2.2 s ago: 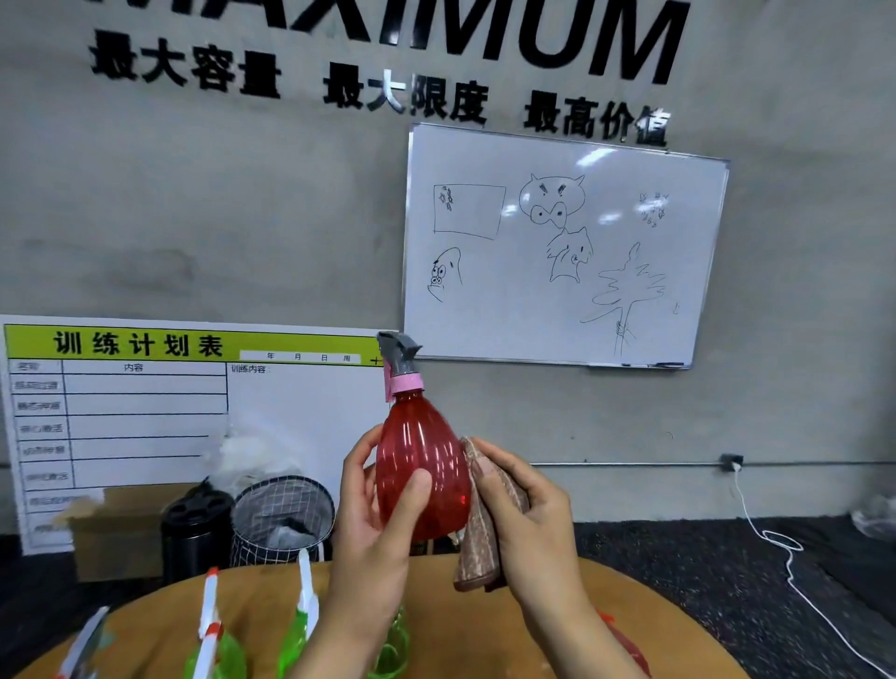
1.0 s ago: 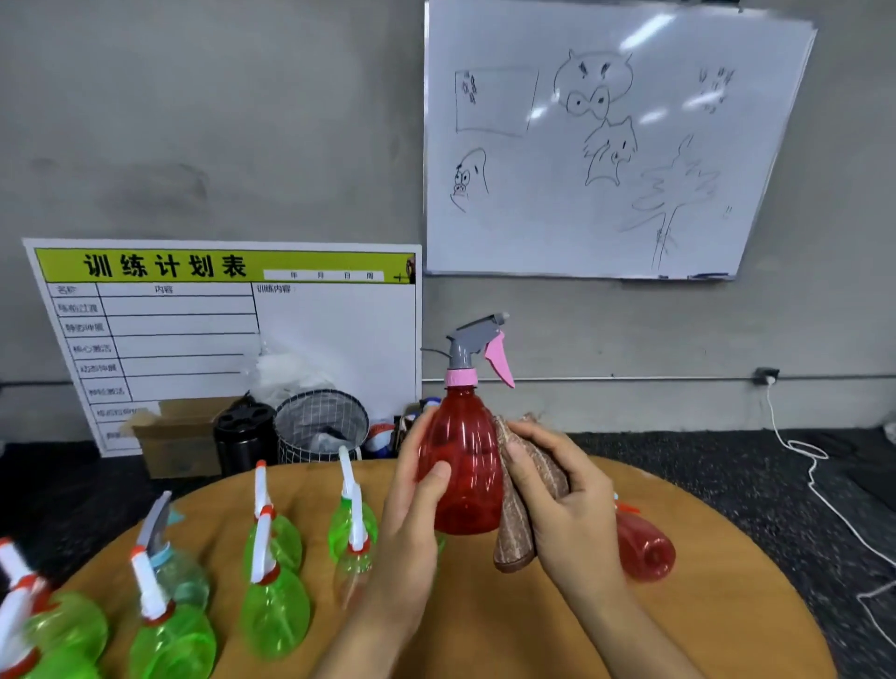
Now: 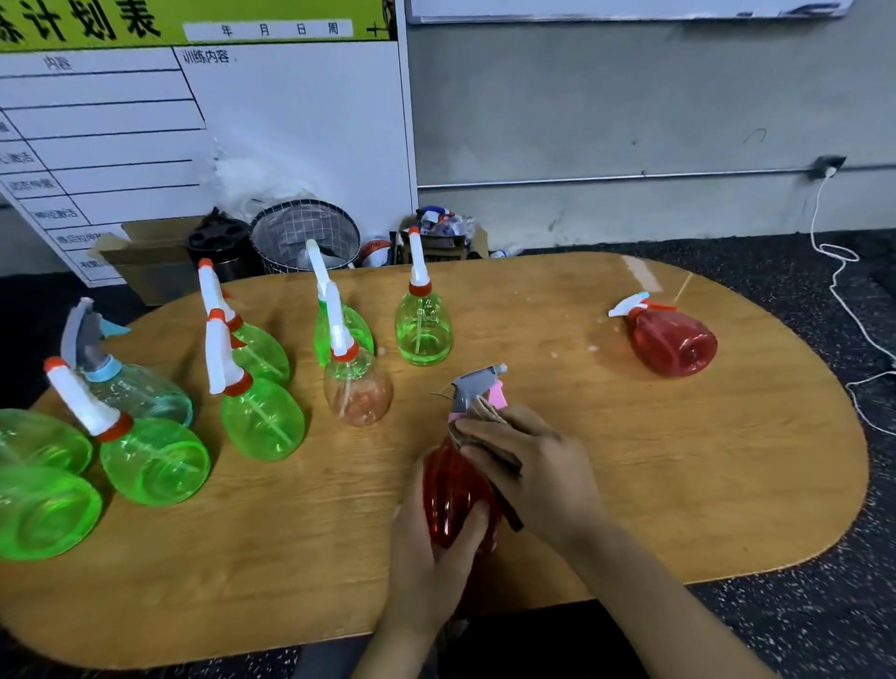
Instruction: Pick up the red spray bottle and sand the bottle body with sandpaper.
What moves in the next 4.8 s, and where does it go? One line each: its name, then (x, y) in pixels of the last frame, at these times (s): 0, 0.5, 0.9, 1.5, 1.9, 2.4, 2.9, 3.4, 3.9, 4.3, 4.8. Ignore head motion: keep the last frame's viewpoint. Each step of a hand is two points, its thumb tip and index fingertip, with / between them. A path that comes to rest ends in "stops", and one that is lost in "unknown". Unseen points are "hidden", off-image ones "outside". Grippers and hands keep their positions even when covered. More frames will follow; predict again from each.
red spray bottle with gray and pink sprayer: (459, 483) (462, 484) (463, 486) (463, 484) (464, 482) (463, 484) (462, 484) (462, 484) (471, 451) (485, 455) (476, 468)
folded brown sanding cloth: (496, 451) (479, 421) (479, 416) (498, 419) (512, 411) (525, 409) (543, 415) (544, 406) (541, 488) (559, 476) (535, 466)
left hand: (490, 494)/(459, 448) (486, 496)/(456, 448) (488, 497)/(458, 450) (490, 497)/(452, 450) (490, 497)/(452, 448) (487, 498)/(453, 449) (487, 500)/(449, 449) (489, 502)/(454, 450) (511, 486)/(453, 407) (522, 504)/(466, 401) (537, 515)/(466, 401)
right hand: (470, 441)/(460, 418) (455, 422)/(444, 400) (457, 422)/(449, 402) (472, 403)/(463, 383) (497, 387)/(495, 364) (509, 386)/(510, 362) (534, 380)/(532, 360) (528, 378)/(527, 360) (521, 441)/(510, 416) (549, 422)/(540, 397) (509, 453)/(496, 411)

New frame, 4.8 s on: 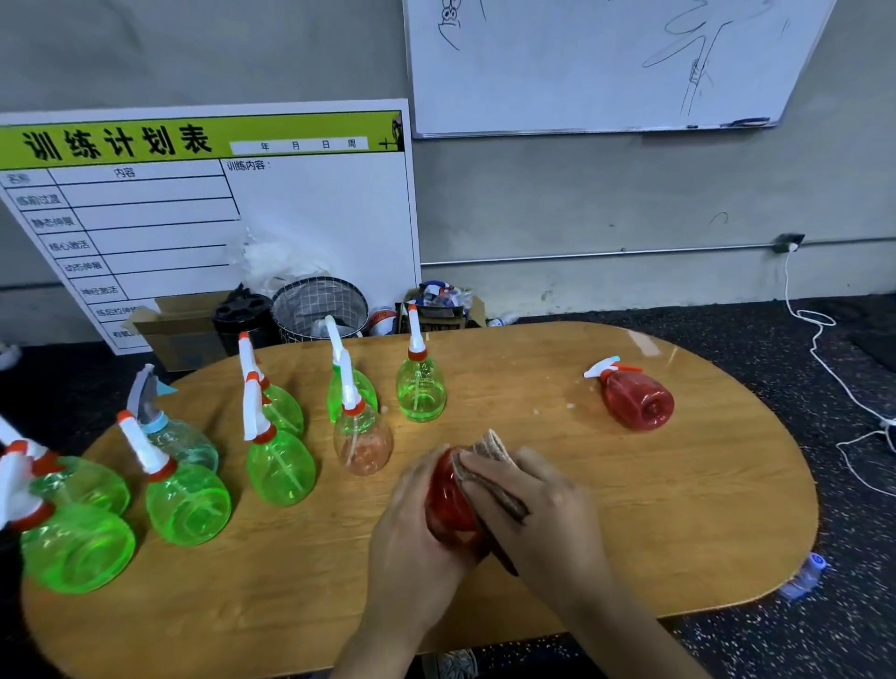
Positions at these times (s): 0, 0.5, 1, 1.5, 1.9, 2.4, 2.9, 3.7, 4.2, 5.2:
red spray bottle with gray and pink sprayer: (455, 497) (456, 498) (449, 493) (447, 500) (460, 474) (441, 437) (435, 427) stops
red spray bottle with white and orange sprayer: (636, 398) (636, 398) (636, 398) (636, 398) (636, 398) (636, 398) (636, 398) (636, 398) (614, 403) (315, 616)
folded brown sanding cloth: (497, 490) (506, 486) (511, 492) (502, 499) (511, 507) (481, 464) (478, 447) (677, 442) (647, 442) (394, 660)
left hand: (501, 532)/(448, 442) (505, 535)/(450, 444) (494, 535)/(438, 446) (492, 540)/(437, 446) (482, 533)/(451, 445) (460, 455)/(420, 404) (451, 455)/(409, 400) (623, 411)/(585, 376) (637, 396)/(608, 376) (312, 678)/(262, 590)
right hand: (475, 478)/(469, 448) (481, 473)/(475, 446) (482, 484)/(478, 458) (475, 504)/(463, 475) (497, 461)/(488, 444) (474, 426)/(468, 417) (474, 419)/(472, 407) (682, 404)/(678, 395) (650, 408)/(642, 402) (388, 589)/(371, 557)

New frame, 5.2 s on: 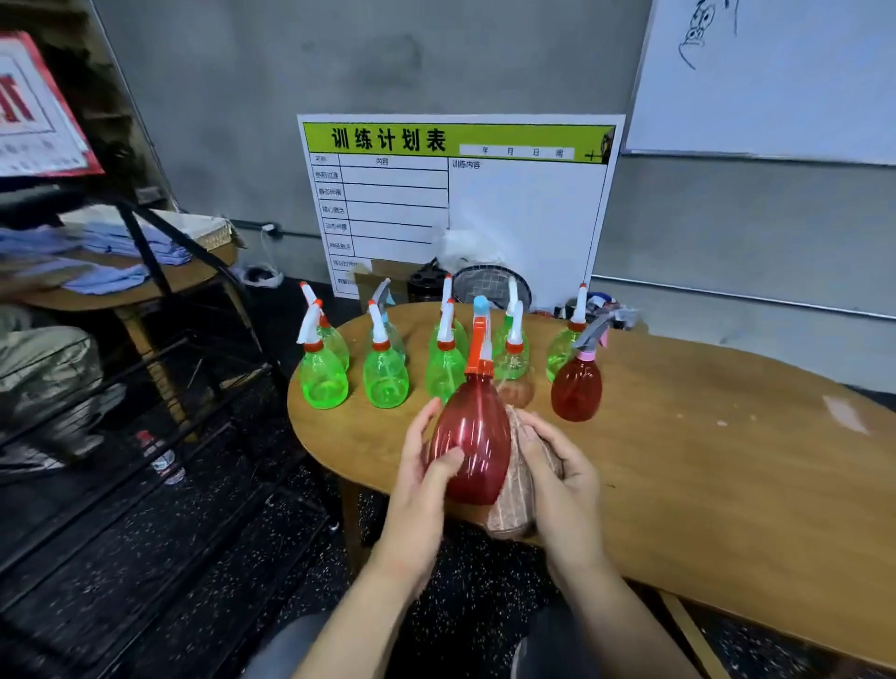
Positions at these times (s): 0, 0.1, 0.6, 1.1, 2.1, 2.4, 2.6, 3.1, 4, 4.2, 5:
red spray bottle with white and orange sprayer: (472, 434) (457, 435) (467, 434) (480, 427) (475, 437) (475, 433) (479, 436) (487, 435) (476, 425) (494, 443) (490, 436)
folded brown sanding cloth: (515, 483) (503, 483) (503, 430) (484, 442) (488, 434) (491, 429) (505, 423) (509, 421) (486, 432) (515, 425) (523, 422)
left hand: (469, 452)/(448, 401) (450, 450)/(438, 406) (442, 423)/(456, 397) (455, 410)/(469, 393) (457, 418)/(470, 402) (456, 412)/(472, 401) (489, 425)/(480, 403) (474, 423)/(485, 399) (454, 410)/(469, 396) (474, 425)/(487, 409) (498, 436)/(490, 402)
right hand: (524, 437)/(517, 413) (508, 438)/(500, 414) (505, 401)/(496, 381) (473, 453)/(464, 432) (474, 435)/(467, 417) (481, 424)/(474, 406) (504, 404)/(497, 390) (505, 406)/(499, 390) (469, 440)/(465, 419) (514, 408)/(508, 392) (527, 401)/(521, 384)

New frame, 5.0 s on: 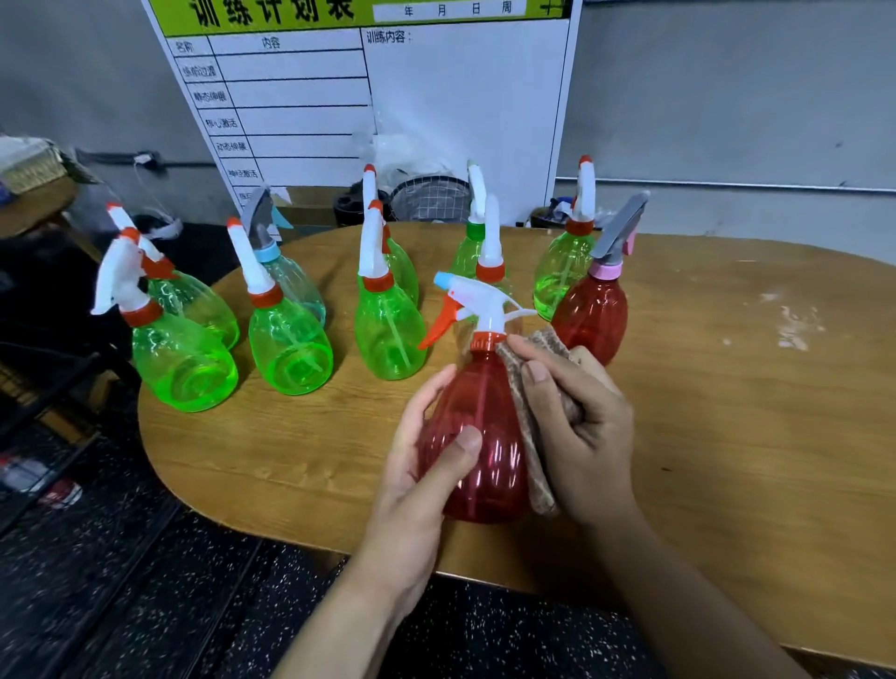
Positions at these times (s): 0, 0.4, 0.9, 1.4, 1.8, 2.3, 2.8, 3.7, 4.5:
red spray bottle with white and orange sprayer: (476, 431) (471, 429) (453, 423) (440, 404) (455, 425) (476, 437) (481, 431) (467, 435) (439, 414)
folded brown sanding cloth: (535, 406) (511, 413) (486, 426) (458, 436) (492, 419) (525, 411) (536, 403) (512, 423) (464, 449)
left hand: (493, 441)/(469, 373) (450, 414)/(459, 368) (427, 405)/(439, 363) (404, 399)/(424, 356) (431, 403)/(443, 366) (447, 413)/(463, 375) (483, 434)/(474, 370) (444, 417)/(461, 380) (409, 402)/(427, 367)
right hand: (538, 366)/(521, 336) (507, 377)/(489, 349) (474, 417)/(457, 381) (431, 460)/(412, 427) (472, 412)/(459, 376) (511, 383)/(498, 349) (534, 366)/(515, 338) (503, 405)/(489, 364) (431, 470)/(412, 433)

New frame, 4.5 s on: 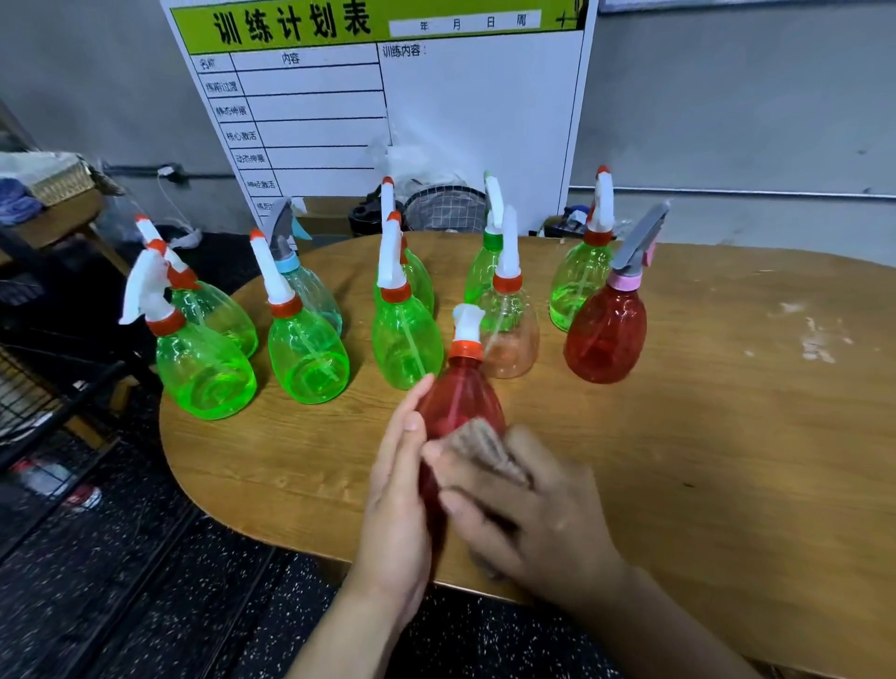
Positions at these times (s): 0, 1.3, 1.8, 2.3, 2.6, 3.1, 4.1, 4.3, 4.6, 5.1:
red spray bottle with white and orange sprayer: (459, 426) (464, 436) (493, 454) (474, 436) (473, 444) (462, 424) (479, 449) (476, 455) (447, 430) (444, 435)
folded brown sanding cloth: (484, 462) (506, 436) (544, 420) (511, 440) (519, 433) (537, 421) (519, 439) (523, 435) (460, 486) (492, 450)
left hand: (430, 413)/(447, 378) (440, 423)/(452, 377) (479, 447)/(490, 396) (441, 423)/(465, 379) (448, 418)/(465, 380) (483, 424)/(447, 367) (452, 424)/(476, 381) (456, 425)/(476, 386) (412, 413)/(439, 372) (423, 413)/(444, 377)
right hand: (451, 483)/(432, 444) (488, 439)/(466, 401) (531, 397)/(516, 361) (482, 450)/(468, 408) (498, 427)/(486, 383) (522, 406)/(515, 365) (504, 433)/(485, 398) (506, 426)/(489, 390) (436, 499)/(415, 474) (468, 449)/(457, 411)

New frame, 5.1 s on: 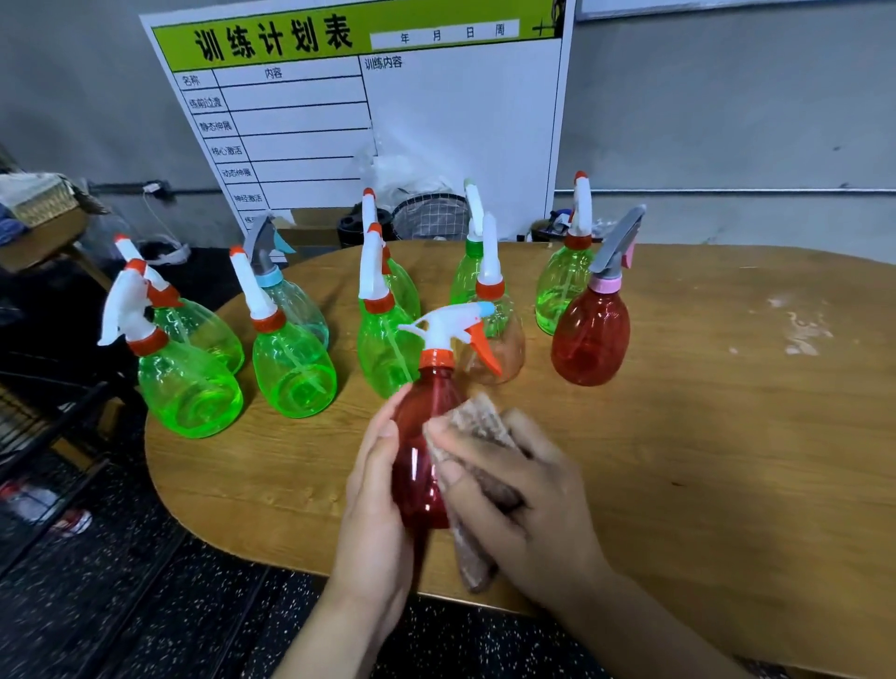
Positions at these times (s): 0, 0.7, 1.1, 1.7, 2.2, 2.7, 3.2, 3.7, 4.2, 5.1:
red spray bottle with white and orange sprayer: (428, 445) (453, 446) (455, 440) (439, 434) (440, 435) (470, 460) (458, 451) (451, 433) (440, 440) (442, 431)
folded brown sanding cloth: (475, 459) (516, 445) (510, 439) (470, 465) (462, 467) (512, 439) (500, 437) (515, 441) (475, 449) (464, 467)
left hand: (405, 424)/(427, 387) (483, 457)/(448, 390) (437, 437)/(443, 380) (410, 416)/(428, 373) (412, 422)/(425, 382) (445, 441)/(461, 396) (431, 425)/(450, 390) (436, 429)/(423, 372) (411, 422)/(425, 380) (399, 422)/(426, 380)
right hand: (451, 459)/(439, 421) (520, 410)/(498, 379) (518, 404)/(500, 364) (456, 471)/(434, 431) (441, 483)/(419, 448) (503, 419)/(484, 383) (489, 431)/(471, 393) (513, 405)/(500, 375) (456, 462)/(439, 419) (443, 484)/(420, 449)

